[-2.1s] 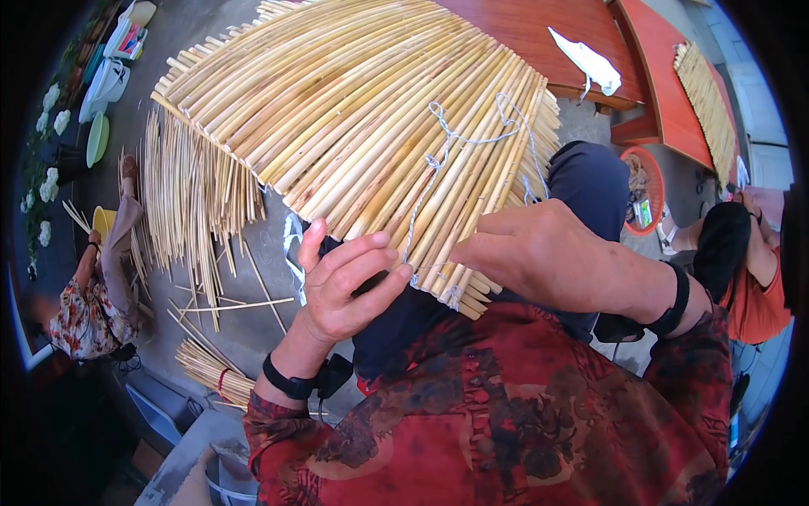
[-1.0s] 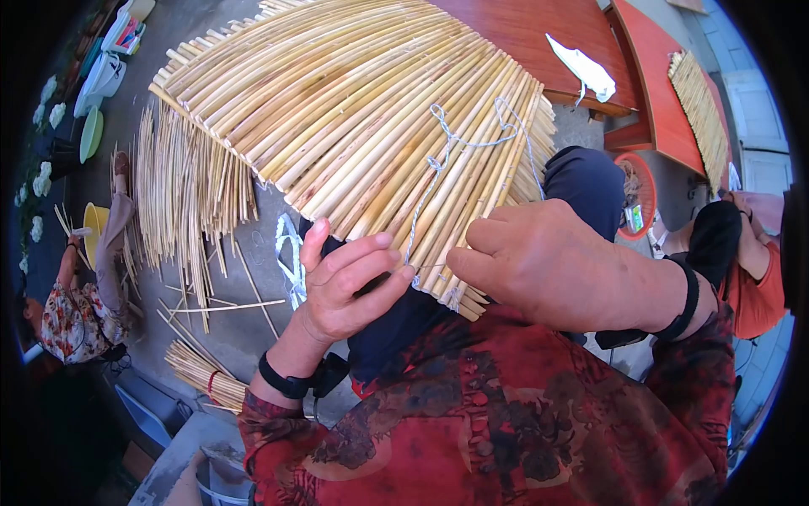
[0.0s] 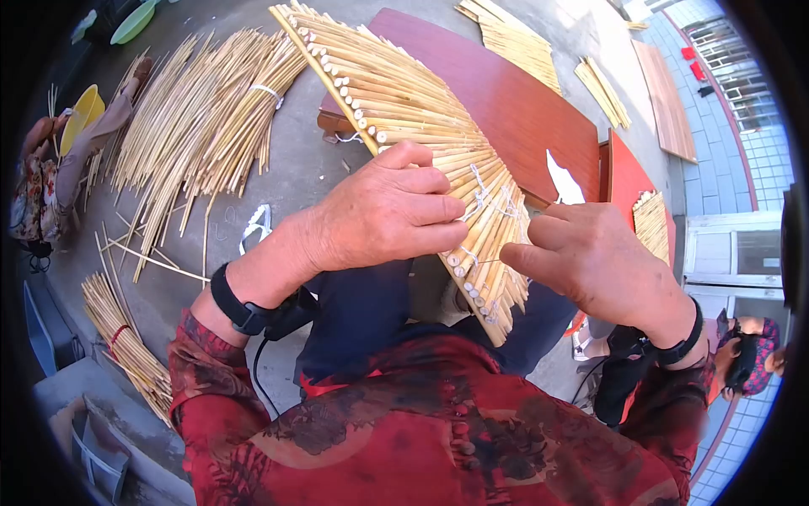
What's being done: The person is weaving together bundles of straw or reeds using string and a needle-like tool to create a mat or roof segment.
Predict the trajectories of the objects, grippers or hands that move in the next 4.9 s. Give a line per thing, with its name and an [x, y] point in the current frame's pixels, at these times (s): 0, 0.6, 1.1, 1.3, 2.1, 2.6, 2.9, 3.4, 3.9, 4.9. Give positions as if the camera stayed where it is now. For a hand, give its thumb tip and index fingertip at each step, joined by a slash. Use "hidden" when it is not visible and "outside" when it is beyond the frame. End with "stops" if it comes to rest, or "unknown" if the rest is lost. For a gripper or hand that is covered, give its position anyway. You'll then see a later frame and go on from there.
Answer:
woven reed mat: [423, 145] [473, 149] [457, 150] [453, 156] [449, 162] [447, 174] [448, 178] [446, 176] [455, 171] [563, 163]
long metal needle: [488, 261] [596, 305] [587, 318] [581, 317] [577, 322] [574, 328] [574, 330] [572, 329] [530, 334] hidden
left hand: [435, 237]/[454, 228] [539, 308]/[557, 284] [521, 307]/[534, 283] [518, 308]/[530, 285] [515, 313]/[522, 293] [525, 320]/[521, 305] [522, 320]/[518, 304] [519, 318]/[515, 306] [526, 310]/[525, 295] [644, 218]/[659, 191]
right hand: [542, 272]/[540, 261] [638, 308]/[624, 297] [627, 326]/[606, 306] [623, 330]/[601, 307] [625, 333]/[599, 309] [617, 333]/[598, 315] [614, 332]/[599, 314] [611, 329]/[591, 312] [589, 339]/[574, 322] [677, 223]/[675, 211]

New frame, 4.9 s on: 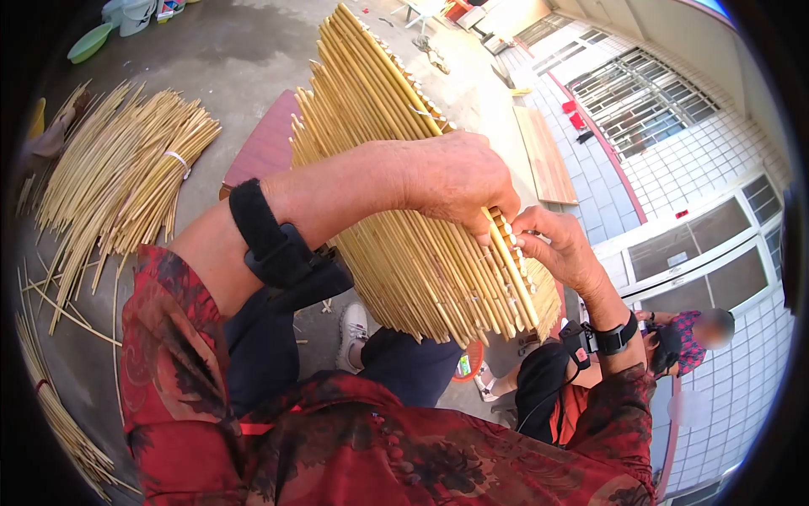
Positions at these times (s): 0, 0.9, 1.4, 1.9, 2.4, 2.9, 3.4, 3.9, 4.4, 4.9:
woven reed mat: [404, 215] [381, 199] [377, 199] [374, 197] [368, 212] [357, 160] [305, 230] [318, 236] [313, 225] [304, 221]
red-handled pliers: hidden hidden hidden hidden hidden hidden hidden hidden [383, 358] [367, 347]
long metal needle: hidden [448, 294] [442, 294] [446, 294] [471, 245] hidden hidden hidden hidden hidden
left hand: [477, 242]/[490, 220] [447, 277]/[468, 255] [443, 270]/[459, 245] [445, 270]/[461, 245] [452, 199]/[481, 176] [303, 48]/[296, 53] [238, 199]/[235, 205] [224, 222]/[227, 227] [223, 224]/[224, 232] [235, 234]/[232, 242]
right hand: [513, 240]/[510, 232] [490, 272]/[488, 260] [469, 304]/[483, 257] [460, 299]/[477, 253] [575, 275]/[598, 245] [491, 285]/[501, 266] [467, 277]/[471, 260] [445, 330]/[444, 327] [398, 375]/[399, 370] [377, 362]/[380, 360]

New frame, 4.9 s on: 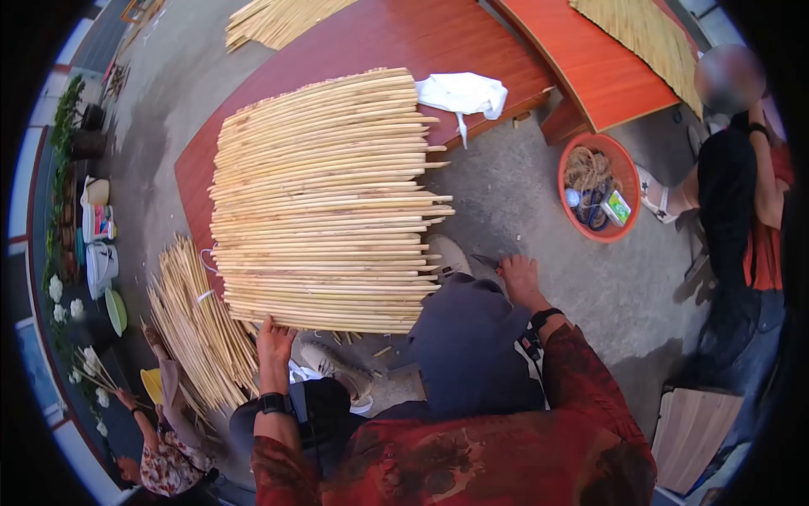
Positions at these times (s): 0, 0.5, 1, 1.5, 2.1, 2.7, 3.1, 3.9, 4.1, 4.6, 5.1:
woven reed mat: [322, 205] [346, 187] stops
red-handled pliers: [496, 266] [499, 276] [517, 327] [274, 336] [287, 329] [305, 328] [309, 327] [303, 313] [304, 312] [306, 310] [297, 311]
left hand: [275, 298]/[286, 295] [293, 306]/[296, 297] [294, 340]/[303, 324] [273, 351]/[284, 328] [283, 323]/[290, 310] [299, 322]/[303, 313] [301, 320]/[305, 313] [294, 312]/[300, 303] [296, 311]/[302, 302] [295, 311]/[301, 302] [291, 305]/[297, 299]
right hand: [515, 279]/[518, 273] [529, 265]/[528, 265] [502, 352]/[519, 324] [285, 349]/[294, 343] [304, 348]/[288, 323] [300, 340]/[300, 312] [298, 316]/[300, 307] [303, 305]/[305, 298] [302, 304]/[305, 296] [307, 300]/[309, 293] [295, 314]/[290, 293]

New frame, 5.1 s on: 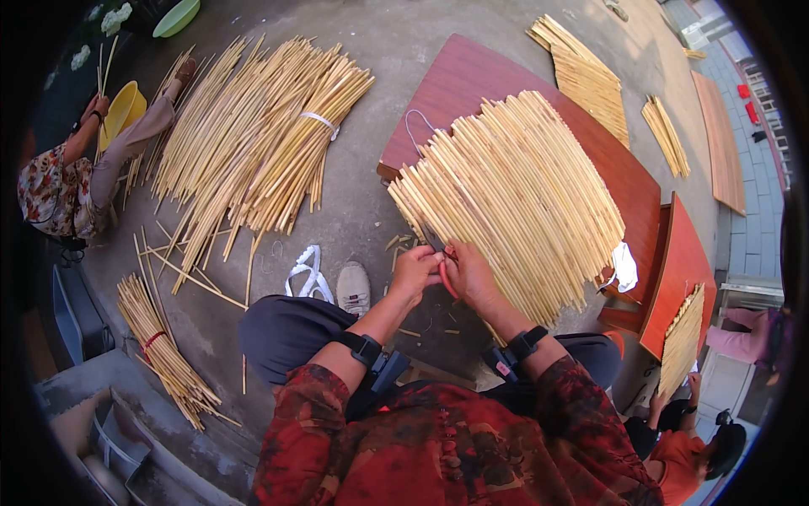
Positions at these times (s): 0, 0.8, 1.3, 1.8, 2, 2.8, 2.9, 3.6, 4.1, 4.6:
red-handled pliers: [441, 262] [438, 252] [438, 253] [439, 247] [439, 250] [450, 249] [469, 231] [540, 246] [605, 329] [537, 343]
left hand: [438, 252]/[442, 251] [432, 254]/[438, 257] [404, 232]/[410, 233] [399, 214]/[405, 218] [401, 208]/[405, 215] [405, 201]/[407, 214] [400, 208]/[405, 219] [457, 239]/[451, 238] [435, 222]/[434, 231] [469, 251]/[466, 254]
right hand: [444, 265]/[451, 244] [442, 279]/[453, 247] [441, 264]/[457, 235] [442, 262]/[455, 239] [443, 262]/[455, 244] [453, 260]/[457, 233] [480, 244]/[486, 214] [542, 268]/[543, 242] [595, 347]/[597, 334] [534, 351]/[539, 346]

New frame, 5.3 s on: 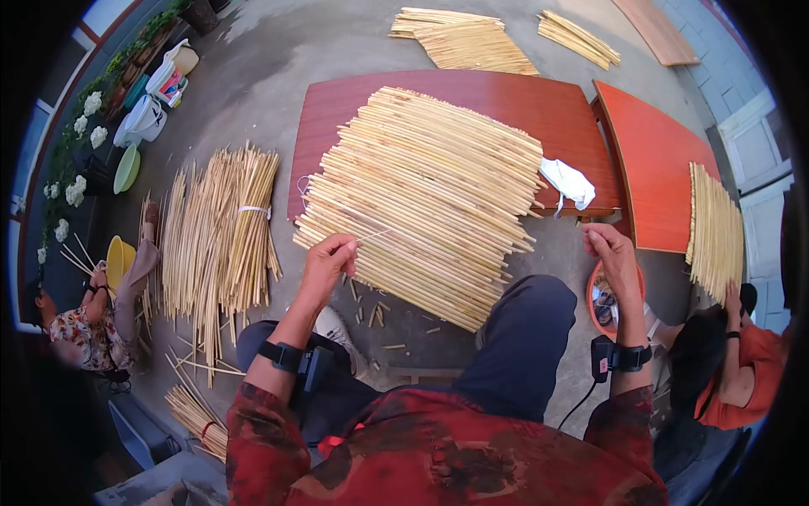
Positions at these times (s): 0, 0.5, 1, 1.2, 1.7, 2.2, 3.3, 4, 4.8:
woven reed mat: [423, 202] [423, 202] [423, 202] [419, 198] [400, 193] [307, 190] [341, 301] [400, 333] [412, 266]
long metal needle: [373, 237] [331, 237] [334, 224] [334, 226] [336, 231] [410, 373] [464, 464] [485, 458] [504, 357]
white string: hidden [336, 255] [335, 249] [326, 257] [304, 254] [245, 377] [295, 437] [313, 464] [472, 304]
left hand: [354, 245]/[360, 245] [336, 257]/[345, 256] [329, 264]/[335, 257] [364, 275]/[364, 274] [336, 245]/[336, 235] [226, 332]/[210, 296] [331, 444]/[288, 450] [358, 476]/[335, 469] [444, 341]/[466, 318]
right hand: [591, 235]/[584, 229] [348, 261]/[345, 252] [347, 239]/[345, 238] [344, 242]/[340, 247] [331, 248]/[329, 255] [426, 416]/[391, 410] [451, 486]/[438, 474] [474, 473]/[447, 467] [522, 346]/[500, 352]

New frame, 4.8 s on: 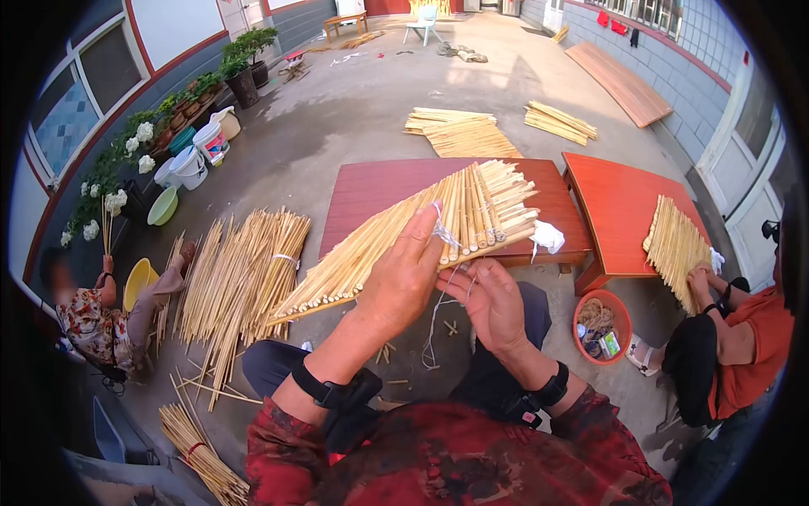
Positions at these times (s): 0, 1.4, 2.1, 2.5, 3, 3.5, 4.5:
woven reed mat: [411, 238] [458, 266] [475, 263] stops
white string: [442, 235] [449, 300] [459, 278] [453, 269] [475, 315] [463, 298] [472, 311]
left hand: [429, 266]/[439, 242] [460, 310]/[457, 267] [473, 289]/[481, 278] [447, 251]/[457, 255] [468, 302]/[475, 306] [454, 276]/[462, 279] [471, 294]/[477, 298]
right hand: [480, 268]/[467, 274] [558, 371]/[558, 364] [491, 351]/[496, 327] [503, 351]/[502, 369] [547, 375]/[542, 389] [547, 372]/[543, 386] [586, 322]/[587, 310]

